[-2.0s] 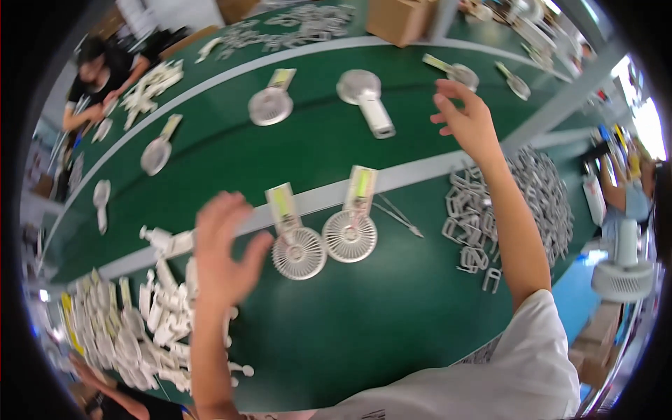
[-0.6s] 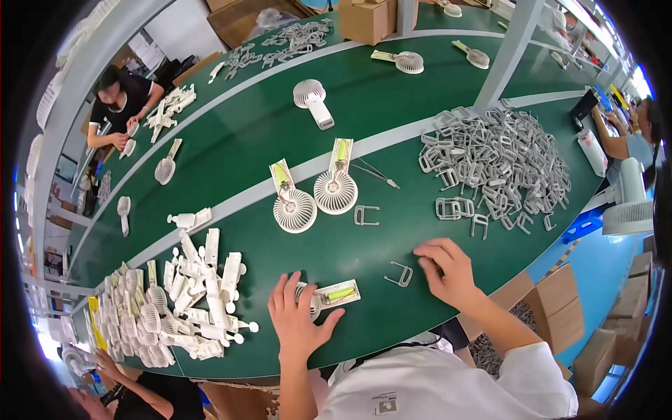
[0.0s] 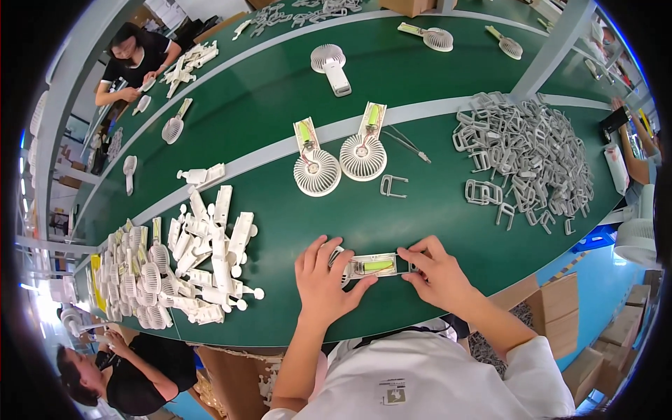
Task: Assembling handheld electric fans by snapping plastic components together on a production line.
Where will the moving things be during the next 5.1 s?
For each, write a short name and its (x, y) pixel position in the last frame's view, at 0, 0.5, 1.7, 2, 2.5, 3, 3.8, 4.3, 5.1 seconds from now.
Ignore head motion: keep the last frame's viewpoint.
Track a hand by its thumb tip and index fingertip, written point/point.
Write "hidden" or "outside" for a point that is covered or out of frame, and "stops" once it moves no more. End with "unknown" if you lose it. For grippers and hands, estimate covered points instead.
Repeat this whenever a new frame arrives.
white handheld fan with green battery: (359, 267) (341, 264) (341, 264) (351, 266) (380, 259) (377, 260) (375, 265) stops
gray U-shaped plastic clip: (404, 264) (401, 263) (401, 263) (401, 263) (412, 296) (412, 299) (407, 305) (400, 311) (413, 299)
white handle cover with round cap: (203, 174) (203, 176) (362, 290) (426, 260) (392, 263) (386, 251) (358, 231) (345, 248) (345, 221)
left hand: (372, 276)/(350, 255) (237, 185)/(220, 169) (355, 295)/(374, 267) (346, 278)/(321, 254) (377, 274)/(366, 258) (377, 276)/(376, 262) (370, 286)/(387, 268) (373, 291)/(389, 273) (375, 291)/(389, 268)
right hand: (404, 279)/(397, 253) (412, 262)/(412, 238) (399, 282)/(370, 277) (428, 268)/(414, 264) (391, 273)/(393, 263) (391, 265)/(392, 254) (375, 249)/(379, 226) (379, 247)/(363, 231) (375, 244)/(362, 207)

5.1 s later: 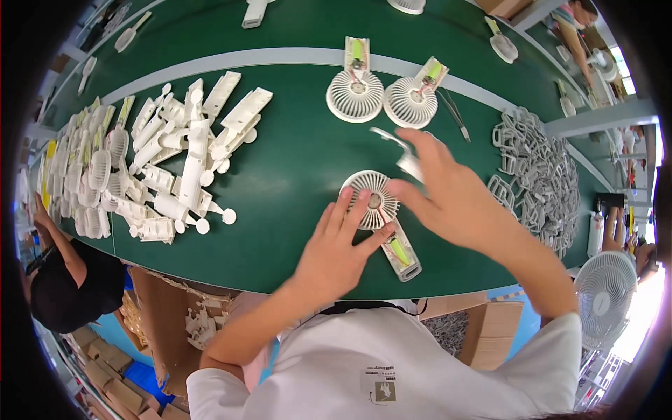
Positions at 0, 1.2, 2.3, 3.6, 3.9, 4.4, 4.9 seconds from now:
white handheld fan with green battery: (381, 218) (378, 217) (399, 233) (506, 30) stops
white handheld fan with green battery: (502, 44) (502, 44) (502, 44) (502, 44) (441, 5) outside (424, 175)
gray U-shaped plastic clip: (408, 272) hidden hidden (524, 51) stops
gray U-shaped plastic clip: (432, 146) (432, 146) (432, 146) (432, 146) (421, 152) (436, 197) (414, 222)
white handle cover with round cap: (406, 157) (400, 232) (422, 247) (511, 39) stops
left hand: (366, 251)/(394, 230) (360, 266)/(358, 241) (374, 241)/(383, 188) (363, 72)/(366, 49) (440, 23)/outside (373, 7)/outside (309, 231)/(342, 206)
right hand: (402, 198)/(403, 152) (394, 256)/(395, 207) (397, 254)/(406, 225) (514, 77)/(518, 77) (421, 178)/(428, 159) (435, 204)/(449, 189) (413, 239)/(420, 208)

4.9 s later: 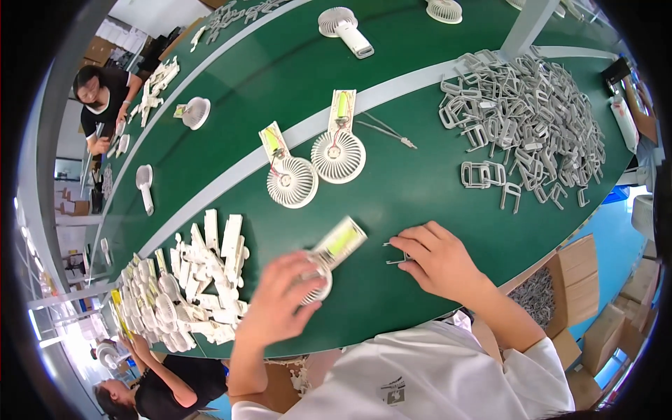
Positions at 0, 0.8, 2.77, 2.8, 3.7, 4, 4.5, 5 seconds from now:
white handheld fan with green battery: (326, 260) (333, 288) (364, 267) (364, 267) stops
gray U-shaped plastic clip: (399, 253) (402, 264) (409, 294) (410, 295) (410, 299) (408, 302) (404, 306) (410, 303)
white handle cover with round cap: hidden hidden (401, 245) (399, 248) (355, 229) (356, 251) (355, 254) (343, 227)
left hand: (313, 302)/(320, 280) (351, 297)/(340, 304) (366, 284)/(353, 266) (366, 283)/(355, 265) (366, 288)/(381, 267) stops
right hand: (407, 267)/(395, 242) (409, 276)/(393, 259) (386, 261)/(386, 253) (385, 263)/(386, 256) (362, 256)/(356, 232) (364, 253)/(348, 243) (362, 247)/(343, 244) (359, 252)/(352, 232)

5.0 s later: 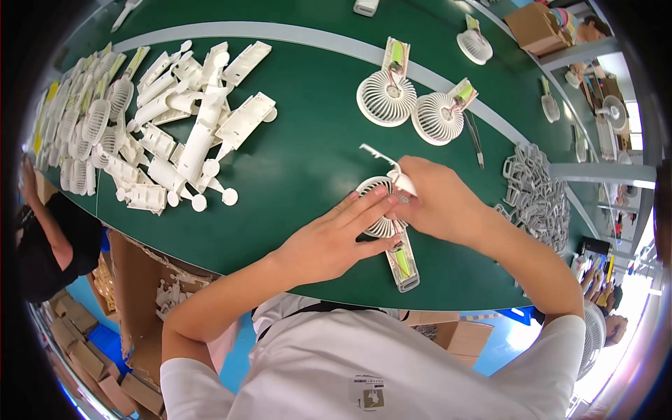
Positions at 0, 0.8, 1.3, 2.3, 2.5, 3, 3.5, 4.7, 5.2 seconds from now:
white handheld fan with green battery: (391, 229) (372, 223) (371, 228) (365, 228) (359, 226) (353, 228) (346, 243) (408, 10) (408, 10)
white handheld fan with green battery: (549, 105) (549, 105) (549, 105) (549, 105) (549, 105) (549, 105) (549, 105) (549, 105) (559, 54)
gray U-shaped plastic clip: (499, 218) (499, 218) (499, 218) (499, 218) (499, 218) (499, 218) (499, 218) (501, 217) (457, 222)
white handle cover with round cap: (397, 175) (412, 236) (412, 238) (412, 248) (410, 244) (411, 247) (410, 263) (451, 25) (451, 25)
left hand: (358, 245)/(392, 238) (352, 254)/(388, 239) (350, 255)/(385, 244) (385, 255)/(403, 238) (383, 252)/(399, 235) (375, 252)/(396, 218) (368, 265)/(370, 216) (484, 36)/(486, 18) (482, 54)/(484, 27)
right hand: (392, 208)/(401, 186) (398, 258)/(388, 224) (396, 266)/(387, 229) (401, 263)/(410, 237) (398, 260)/(407, 236) (392, 262)/(401, 235) (385, 272)/(396, 243) (505, 213)/(511, 195) (445, 233)/(468, 207)

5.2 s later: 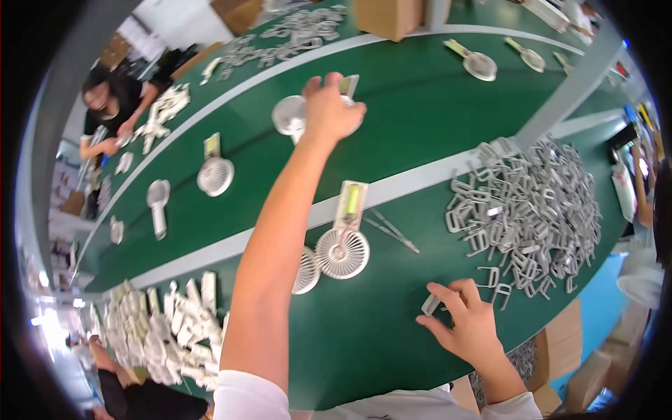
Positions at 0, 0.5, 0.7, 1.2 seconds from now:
white handheld fan with green battery: (345, 97) (308, 338) (321, 348) (342, 353)
gray U-shaped plastic clip: (433, 303) (388, 322) (394, 326) (396, 348)
left hand: (360, 108)/(339, 80) (315, 359)/(301, 327) (319, 367)/(316, 343) (355, 364)/(341, 351)
right hand: (420, 325)/(428, 293) (412, 319)/(394, 304) (410, 333)/(384, 325) (396, 364)/(386, 345)

